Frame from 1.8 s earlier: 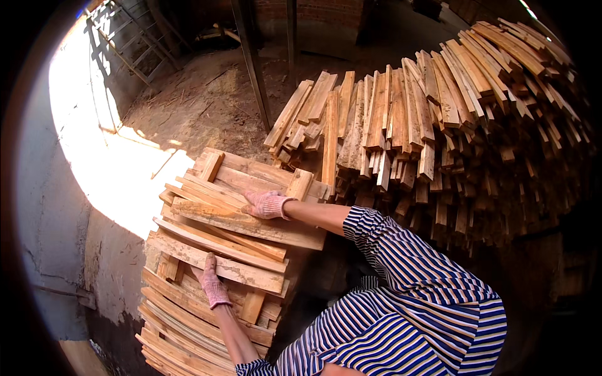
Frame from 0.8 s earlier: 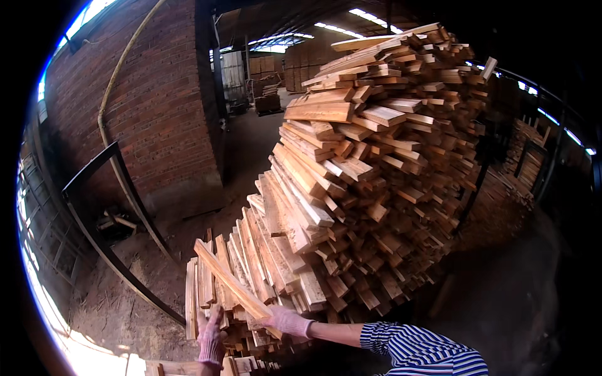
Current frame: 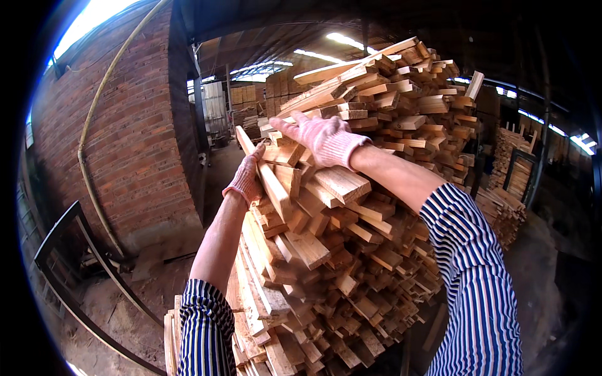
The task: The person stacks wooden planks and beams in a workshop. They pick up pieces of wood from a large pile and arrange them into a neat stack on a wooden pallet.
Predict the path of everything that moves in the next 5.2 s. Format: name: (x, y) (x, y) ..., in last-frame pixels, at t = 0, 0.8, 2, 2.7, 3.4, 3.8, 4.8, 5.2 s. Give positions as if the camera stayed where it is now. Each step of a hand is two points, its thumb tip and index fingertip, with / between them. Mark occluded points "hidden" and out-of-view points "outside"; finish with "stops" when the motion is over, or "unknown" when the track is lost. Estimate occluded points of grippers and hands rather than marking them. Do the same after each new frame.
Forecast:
narrow orange-toned plank: (263, 174) (236, 200) hidden hidden hidden hidden hidden hidden
bundle of thick curved planks: (306, 164) (285, 185) (252, 307) hidden hidden hidden hidden hidden
left hand: (262, 140)/(274, 154) (242, 181)/(259, 193) (265, 364)/(224, 330) unknown
right hand: (320, 151)/(276, 119) (249, 251)/(236, 200) (290, 357)/(293, 323) unknown

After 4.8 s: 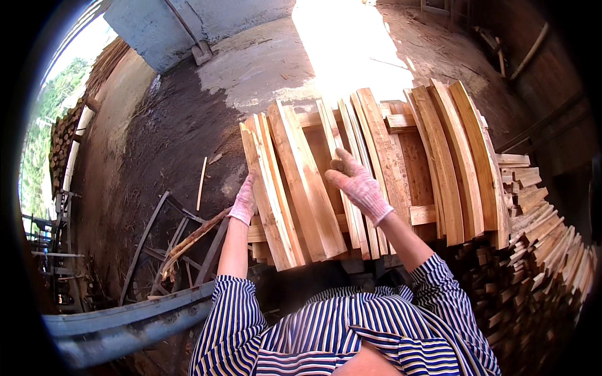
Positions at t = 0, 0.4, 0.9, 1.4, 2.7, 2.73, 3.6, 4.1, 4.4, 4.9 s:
wide flat knotted plank: (266, 193) (293, 180) (375, 160) (292, 172) (263, 186) (263, 186) (261, 190) stops
thick curved pale beam: (309, 183) (324, 176) (405, 121) (450, 128) (459, 138) stops
flat tan plank: hidden hidden hidden (330, 180) (288, 185) (285, 185) (290, 193) hidden hidden hidden
short yellowish slat: hidden hidden hidden (338, 177) (338, 177) (338, 177) (281, 182) stops
long brown slat: hidden hidden hidden hidden (353, 183) (353, 183) (353, 183) (349, 181) (340, 184) (328, 192)
left hand: (252, 170)/(262, 171) (291, 166)/(294, 163) (357, 139)/(362, 139) (292, 160)/(279, 161) (267, 167)/(256, 162) (267, 166)/(257, 162) (268, 167)/(255, 160) stops
right hand: (327, 173)/(338, 150) (305, 186)/(335, 164) (398, 136)/(422, 103) (452, 151)/(466, 131) (278, 188)/(289, 168) (278, 189)/(289, 168) (280, 175)/(295, 158) (365, 158)/(370, 136) (357, 163)/(361, 143) (343, 172)/(346, 150)

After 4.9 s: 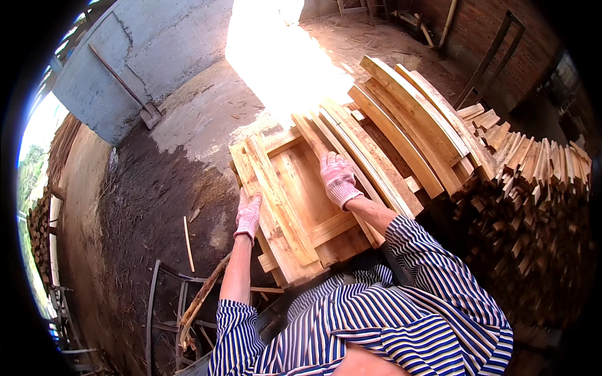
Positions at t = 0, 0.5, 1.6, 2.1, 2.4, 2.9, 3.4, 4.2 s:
long brown slat: (337, 179) (313, 190) stops
thin pale slat: (356, 169) (344, 175) (365, 159) (314, 196) stops
long reddish-brown plank: (374, 155) (374, 155) (374, 155) (374, 155) (372, 144) (376, 148) (335, 183) (324, 190)
left hand: (258, 193)/(244, 188) (258, 193)/(246, 187) (257, 195)/(245, 188) (254, 196)/(244, 187) (253, 196)/(243, 186) (253, 199)/(246, 191) (251, 203)/(233, 194) (245, 196)/(253, 202)
right hand: (331, 173)/(326, 152) (344, 172)/(341, 156) (362, 158)/(350, 137) (299, 177)/(312, 156) (368, 155)/(364, 134) (376, 156)/(374, 136) (325, 175)/(334, 157) (320, 179)/(325, 163)

